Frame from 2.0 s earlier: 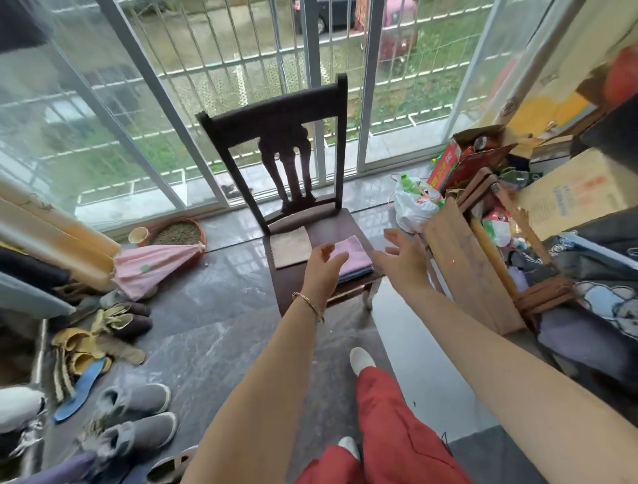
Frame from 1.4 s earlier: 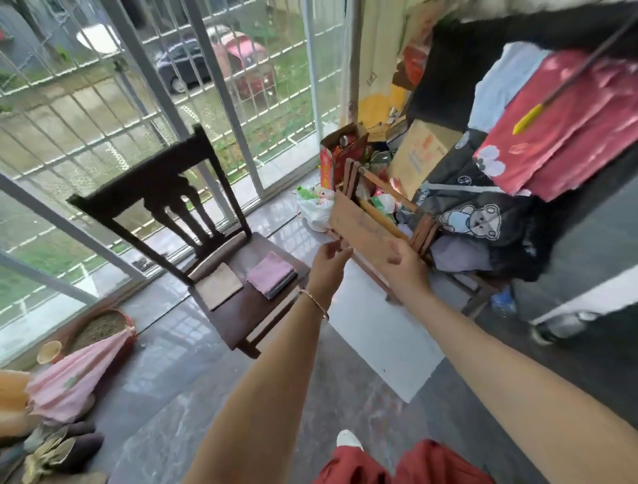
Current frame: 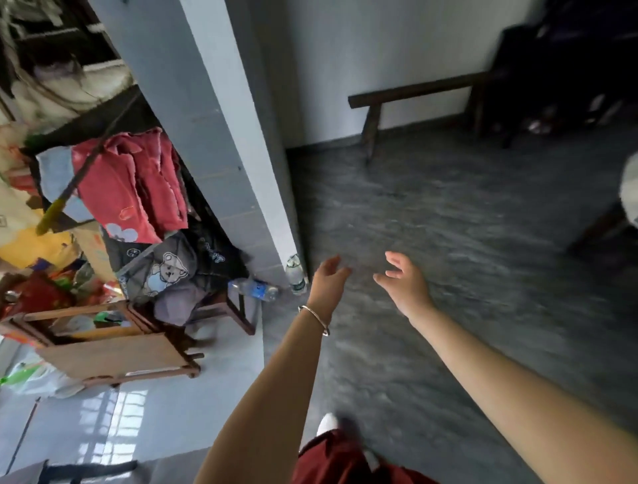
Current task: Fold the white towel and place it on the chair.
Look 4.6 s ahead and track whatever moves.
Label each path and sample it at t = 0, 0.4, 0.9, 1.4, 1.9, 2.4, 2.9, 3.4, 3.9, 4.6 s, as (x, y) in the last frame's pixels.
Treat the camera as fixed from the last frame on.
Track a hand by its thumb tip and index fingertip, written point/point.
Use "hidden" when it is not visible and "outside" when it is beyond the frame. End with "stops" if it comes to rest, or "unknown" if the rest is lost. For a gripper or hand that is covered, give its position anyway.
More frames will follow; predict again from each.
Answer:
left hand: (349, 269)/(339, 258) (423, 243)/(413, 233) (495, 207)/(487, 200) (550, 204)/(544, 199) (634, 226)/(625, 219) outside outside outside outside outside
right hand: (375, 274)/(385, 254) (443, 253)/(457, 237) (508, 214)/(528, 203) (564, 216)/(588, 211) outside outside outside outside outside outside

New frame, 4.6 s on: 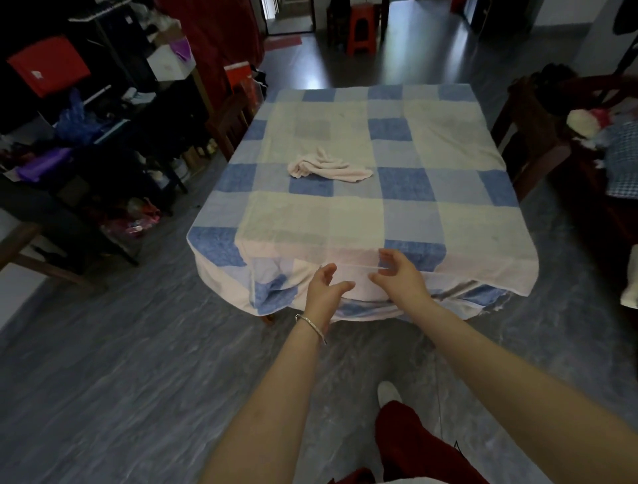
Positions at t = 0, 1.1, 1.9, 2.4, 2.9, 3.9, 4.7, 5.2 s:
pale pinkish-white towel: (327, 168) (327, 168) (327, 168) (316, 162) (313, 165) (327, 165) (330, 171) (327, 164)
left hand: (350, 285)/(333, 269) (351, 192)/(337, 189) (316, 170)/(312, 167) (315, 164)/(314, 159) (314, 163)/(312, 162) (306, 151)/(314, 149) (310, 158)/(323, 155) (306, 155)/(317, 146)
right hand: (371, 271)/(380, 249) (365, 181)/(369, 169) (331, 153)/(335, 146) (320, 146)/(326, 142) (313, 148)/(320, 144) (348, 131)/(348, 137) (333, 138)/(333, 145) (337, 132)/(330, 139)

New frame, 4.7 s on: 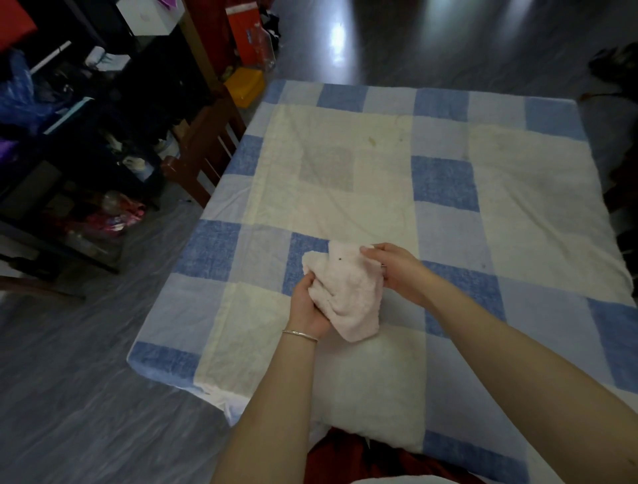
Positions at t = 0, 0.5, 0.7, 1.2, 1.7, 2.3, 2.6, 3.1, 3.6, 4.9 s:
pale pinkish-white towel: (348, 287) (344, 281) (343, 280) (345, 271) (330, 224) (343, 296) (345, 304) (346, 309) (344, 304) (343, 300)
left hand: (318, 271)/(339, 269) (310, 272)/(330, 262) (293, 274)/(308, 263) (289, 286)/(294, 281) (249, 245)/(250, 230) (298, 311)/(291, 315) (301, 328)/(292, 339) (289, 304)/(285, 306) (274, 281)/(273, 287) (332, 332)/(347, 317)
right hand: (359, 251)/(358, 254) (368, 243)/(354, 251) (384, 222)/(374, 228) (378, 232)/(370, 230) (390, 200)/(381, 196) (387, 286)/(390, 290) (399, 303)/(401, 306) (386, 284)/(396, 289) (390, 262)/(392, 270) (387, 289)/(398, 287)

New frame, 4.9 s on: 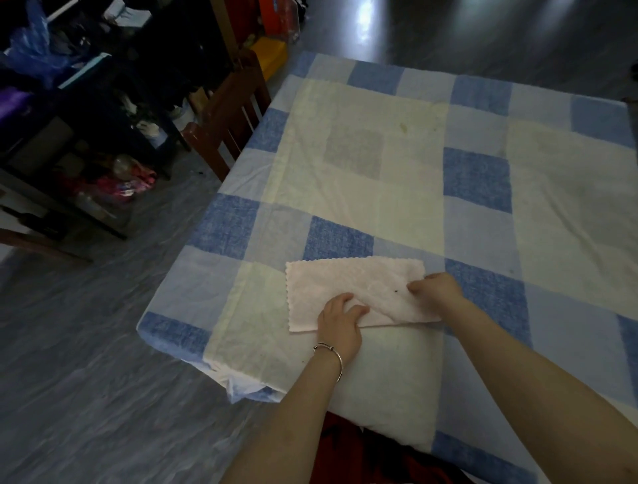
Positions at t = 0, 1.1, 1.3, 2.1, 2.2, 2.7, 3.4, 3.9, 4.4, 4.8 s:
pale pinkish-white towel: (359, 290) (326, 292) (322, 293) (322, 301) (322, 301) (317, 297) (315, 296) (315, 290) (321, 283) (329, 291)
left hand: (350, 323)/(365, 309) (327, 311)/(316, 300) (303, 306)/(307, 303) (298, 317)/(294, 308) (297, 317)/(298, 309) (288, 316)/(298, 322) (294, 313)/(302, 337) (314, 309)/(317, 309) (301, 294)/(301, 290) (303, 299)/(286, 298)
right hand: (410, 286)/(421, 284) (337, 269)/(334, 263) (325, 276)/(330, 261) (300, 274)/(286, 273) (299, 271)/(291, 269) (287, 258)/(282, 256) (295, 254)/(303, 255) (308, 264)/(316, 265) (326, 249)/(333, 248) (343, 264)/(343, 258)

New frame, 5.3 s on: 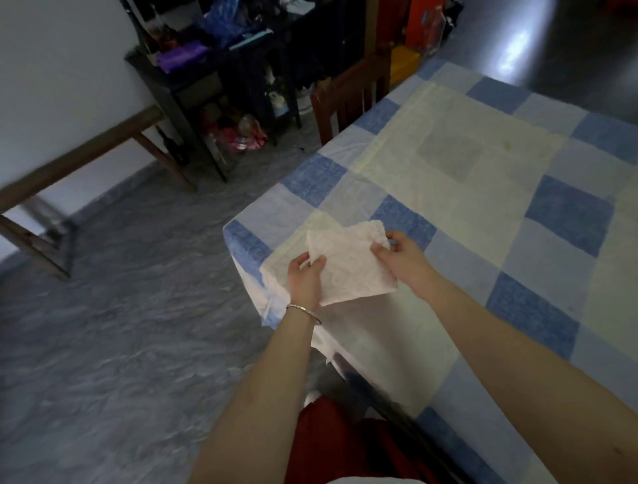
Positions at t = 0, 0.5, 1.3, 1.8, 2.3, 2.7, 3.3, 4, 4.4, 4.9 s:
pale pinkish-white towel: (351, 261) (262, 284) outside outside outside outside outside hidden hidden hidden
left hand: (325, 257)/(313, 255) (237, 288)/(226, 286) outside outside outside outside outside unknown
right hand: (371, 243)/(375, 240) (277, 259)/(285, 247) outside/(15, 396) outside outside outside outside unknown

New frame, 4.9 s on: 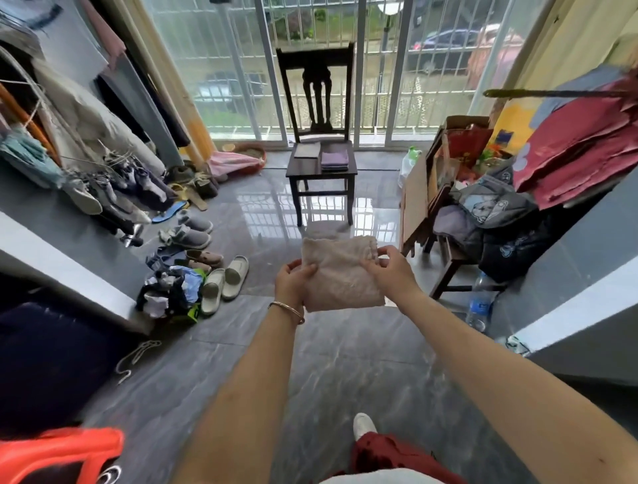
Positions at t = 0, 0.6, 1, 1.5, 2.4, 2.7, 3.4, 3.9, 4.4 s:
pale pinkish-white towel: (342, 272) (340, 228) (328, 209) (297, 168) (282, 135) (283, 120) (292, 100) (290, 89) (288, 84)
left hand: (319, 267)/(308, 264) (320, 226)/(309, 226) (308, 208)/(299, 209) (281, 167)/(276, 165) (267, 133)/(265, 135) (271, 117)/(267, 121) (280, 99)/(277, 103) (280, 87)/(278, 93) (280, 82)/(279, 89)
right hand: (357, 255)/(367, 256) (355, 210)/(363, 210) (341, 193)/(348, 192) (309, 154)/(316, 154) (290, 122)/(297, 123) (292, 107)/(299, 110) (300, 87)/(305, 89) (298, 78)/(302, 81) (295, 72)/(299, 74)

